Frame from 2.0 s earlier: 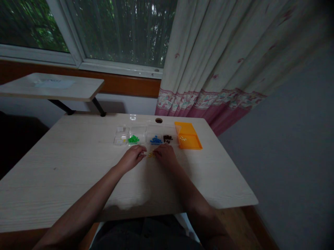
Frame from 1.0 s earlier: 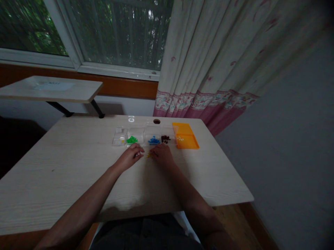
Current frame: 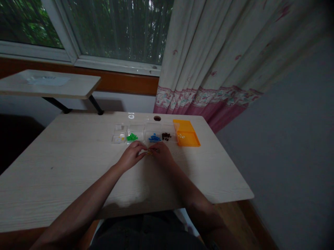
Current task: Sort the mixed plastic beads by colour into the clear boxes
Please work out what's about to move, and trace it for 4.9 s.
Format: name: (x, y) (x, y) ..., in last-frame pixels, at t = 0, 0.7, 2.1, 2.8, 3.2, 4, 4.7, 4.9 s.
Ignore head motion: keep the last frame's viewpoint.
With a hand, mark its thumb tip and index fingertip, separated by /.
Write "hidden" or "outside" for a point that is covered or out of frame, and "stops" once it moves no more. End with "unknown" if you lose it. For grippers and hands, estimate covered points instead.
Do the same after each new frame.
small white bead: (148, 149) (148, 148) (182, 138) hidden hidden hidden hidden hidden
small white bead: hidden hidden hidden hidden hidden (157, 147) (159, 144) (165, 139)
right hand: (149, 150)/(148, 150) (148, 149)/(147, 150) (181, 136)/(179, 137) (179, 135)/(177, 136) (157, 152)/(155, 150) (159, 149)/(156, 147) (159, 145)/(159, 145) (166, 139)/(165, 140)

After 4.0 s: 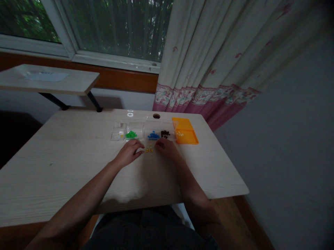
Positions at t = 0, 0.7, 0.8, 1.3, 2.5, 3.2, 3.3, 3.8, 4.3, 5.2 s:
small white bead: (156, 144) (158, 141) (164, 137) (183, 135) hidden hidden hidden hidden hidden hidden
small white bead: hidden hidden hidden hidden (151, 145) (157, 139) (157, 139) (154, 142) (183, 137) hidden
left hand: (143, 152)/(145, 148) (143, 149)/(142, 150) (143, 149)/(142, 150) (141, 146)/(140, 148) (142, 146)/(141, 149) (141, 145)/(141, 147) (142, 145)/(142, 147) (143, 146)/(145, 147) (144, 150)/(145, 150) (142, 144)/(141, 146)
right hand: (157, 146)/(155, 145) (158, 142)/(158, 142) (164, 137)/(164, 138) (185, 132)/(183, 135) (152, 145)/(151, 146) (158, 141)/(156, 140) (158, 141)/(156, 141) (154, 142)/(153, 143) (185, 134)/(184, 137) (150, 147)/(148, 147)

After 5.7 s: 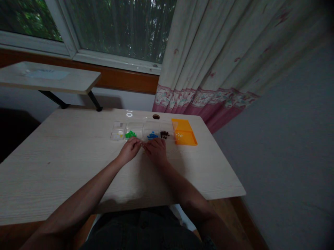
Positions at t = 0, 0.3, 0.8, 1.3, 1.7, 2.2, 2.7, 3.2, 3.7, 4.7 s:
small white bead: (141, 143) (142, 145) (173, 135) (181, 137) hidden hidden hidden hidden hidden hidden
small white bead: hidden hidden hidden hidden hidden (142, 148) (143, 145) (142, 145) (167, 135) hidden
left hand: (141, 143)/(141, 146) (141, 142)/(141, 147) (140, 144)/(143, 146) (140, 145)/(142, 146) (142, 147)/(143, 148) (142, 150)/(143, 149) (142, 145)/(139, 148) (142, 143)/(139, 150) (141, 144)/(142, 150) (145, 152)/(145, 149)
right hand: (143, 147)/(143, 145) (143, 147)/(142, 146) (174, 133)/(173, 134) (184, 136)/(181, 139) (174, 134)/(172, 135) (154, 143)/(153, 143) (146, 150)/(144, 145) (143, 148)/(143, 148) (167, 135)/(166, 135) (162, 137)/(160, 138)

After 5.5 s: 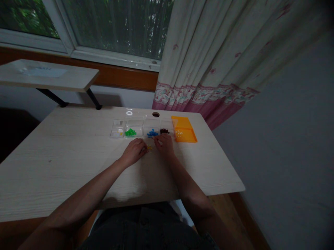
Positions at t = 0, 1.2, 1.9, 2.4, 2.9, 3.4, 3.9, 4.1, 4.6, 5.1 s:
small white bead: (146, 149) (141, 142) (182, 133) (183, 132) hidden hidden hidden hidden hidden hidden
left hand: (147, 150)/(147, 150) (141, 140)/(140, 147) (137, 138)/(136, 145) (137, 140)/(137, 146) (145, 149)/(147, 147) (146, 149)/(146, 147) (146, 148)/(146, 147) (145, 148)/(145, 146) (144, 146)/(145, 146) (145, 149)/(145, 148)
right hand: (154, 138)/(153, 139) (142, 145)/(142, 145) (180, 131)/(183, 127) (182, 129)/(182, 127) (151, 140)/(151, 140) stops

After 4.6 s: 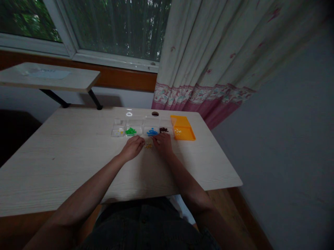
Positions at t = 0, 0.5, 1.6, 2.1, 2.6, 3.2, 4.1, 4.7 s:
small white bead: hidden hidden hidden (143, 145) (142, 141) (142, 142) (179, 132) (182, 132)
left hand: (144, 144)/(145, 144) (145, 147)/(145, 146) (146, 150)/(144, 147) (144, 145)/(143, 146) (142, 140)/(140, 145) stops
right hand: (152, 137)/(152, 139) (153, 138)/(152, 139) (152, 138)/(152, 140) (152, 138)/(151, 140) (145, 146)/(143, 143) (144, 146)/(143, 146) (180, 131)/(179, 132) (184, 131)/(182, 132)

